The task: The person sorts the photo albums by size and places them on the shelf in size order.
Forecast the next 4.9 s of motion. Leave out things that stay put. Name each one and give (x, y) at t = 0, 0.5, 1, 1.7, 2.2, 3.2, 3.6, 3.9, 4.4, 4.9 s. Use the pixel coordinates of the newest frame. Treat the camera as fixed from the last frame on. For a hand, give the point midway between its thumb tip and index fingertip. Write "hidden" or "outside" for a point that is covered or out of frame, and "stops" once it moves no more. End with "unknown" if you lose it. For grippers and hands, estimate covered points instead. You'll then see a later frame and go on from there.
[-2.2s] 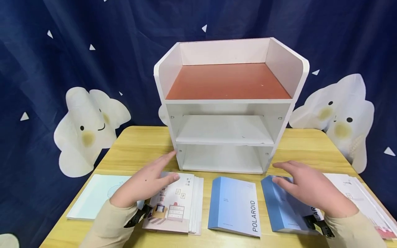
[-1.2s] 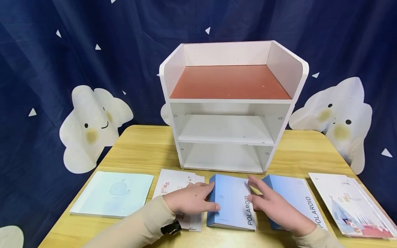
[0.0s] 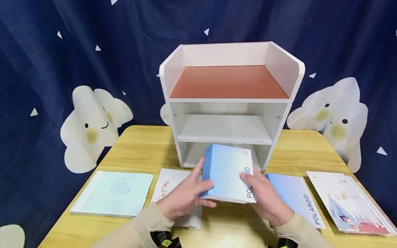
blue Polaroid album stack: (228, 173) (213, 151) (203, 142) (201, 137) (200, 137) (201, 128) (200, 126) stops
left hand: (207, 169) (192, 147) (181, 140) (177, 142) (177, 141) (183, 160) (183, 162) (183, 159) (182, 158) (170, 160)
right hand: (237, 170) (223, 152) (211, 151) (222, 147) (214, 167) (218, 161) (216, 161) (215, 159) (215, 158) (205, 173)

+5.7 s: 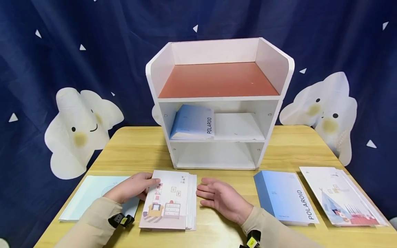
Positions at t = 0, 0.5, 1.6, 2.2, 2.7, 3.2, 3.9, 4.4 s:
white room-illustrated album stack: (169, 200) (174, 197) (197, 176) (193, 172) (193, 166) (193, 157) stops
left hand: (160, 182) (163, 184) (185, 175) (179, 170) (178, 169) (177, 169) (186, 176) (188, 174)
right hand: (203, 184) (203, 184) (218, 169) (210, 177) (201, 196) (201, 182) (210, 178) (209, 177)

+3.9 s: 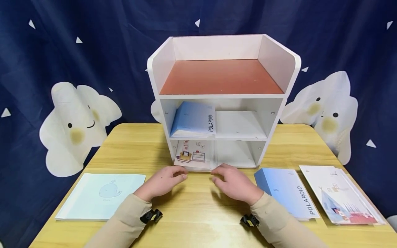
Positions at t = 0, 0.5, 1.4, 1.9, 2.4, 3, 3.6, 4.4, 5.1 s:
blue Polaroid album stack: (287, 194) (287, 194) (287, 194) (287, 194) (284, 195) (254, 197) (217, 196) (212, 195) (210, 199)
left hand: (186, 175) (188, 172) (192, 173) (191, 174) (191, 175) (192, 177) (194, 180) (196, 182) (198, 181)
right hand: (211, 176) (209, 175) (215, 176) (274, 172) (276, 183) (246, 185) (213, 186) (234, 177) (218, 197)

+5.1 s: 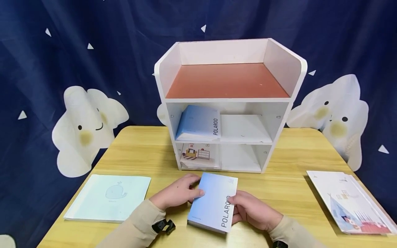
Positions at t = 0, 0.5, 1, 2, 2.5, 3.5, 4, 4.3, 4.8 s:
blue Polaroid album stack: (214, 202) (236, 187) (257, 150) (253, 140) (251, 129) (250, 126) (249, 123) stops
left hand: (203, 184) (219, 191) (239, 161) (234, 155) (238, 158) (235, 168) stops
right hand: (223, 200) (247, 178) unknown

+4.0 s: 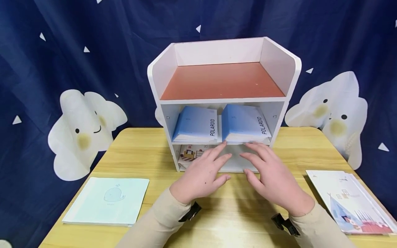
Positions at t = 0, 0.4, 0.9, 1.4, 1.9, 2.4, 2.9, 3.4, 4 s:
pale blue whale album stack: (107, 200) (107, 200) (107, 200) (107, 200) (107, 200) (110, 202) (119, 200) (154, 202) (191, 207)
left hand: (231, 166) (231, 167) (229, 167) (182, 176) (114, 178) (103, 186) (113, 185) (145, 185) (180, 185)
right hand: (242, 162) (245, 160) (244, 163) (224, 189) (228, 193) stops

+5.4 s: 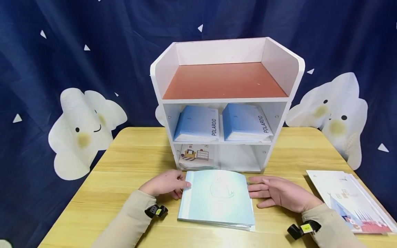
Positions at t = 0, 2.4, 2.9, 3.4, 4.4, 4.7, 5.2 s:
pale blue whale album stack: (217, 198) (231, 179) (227, 130) (229, 111) (236, 109) (234, 105) (238, 90)
left hand: (187, 187) (189, 173) (172, 130) (176, 118) (180, 121) (181, 118) (193, 120)
right hand: (256, 181) (261, 181) (272, 128) (282, 108) (235, 167) (216, 157) (210, 138)

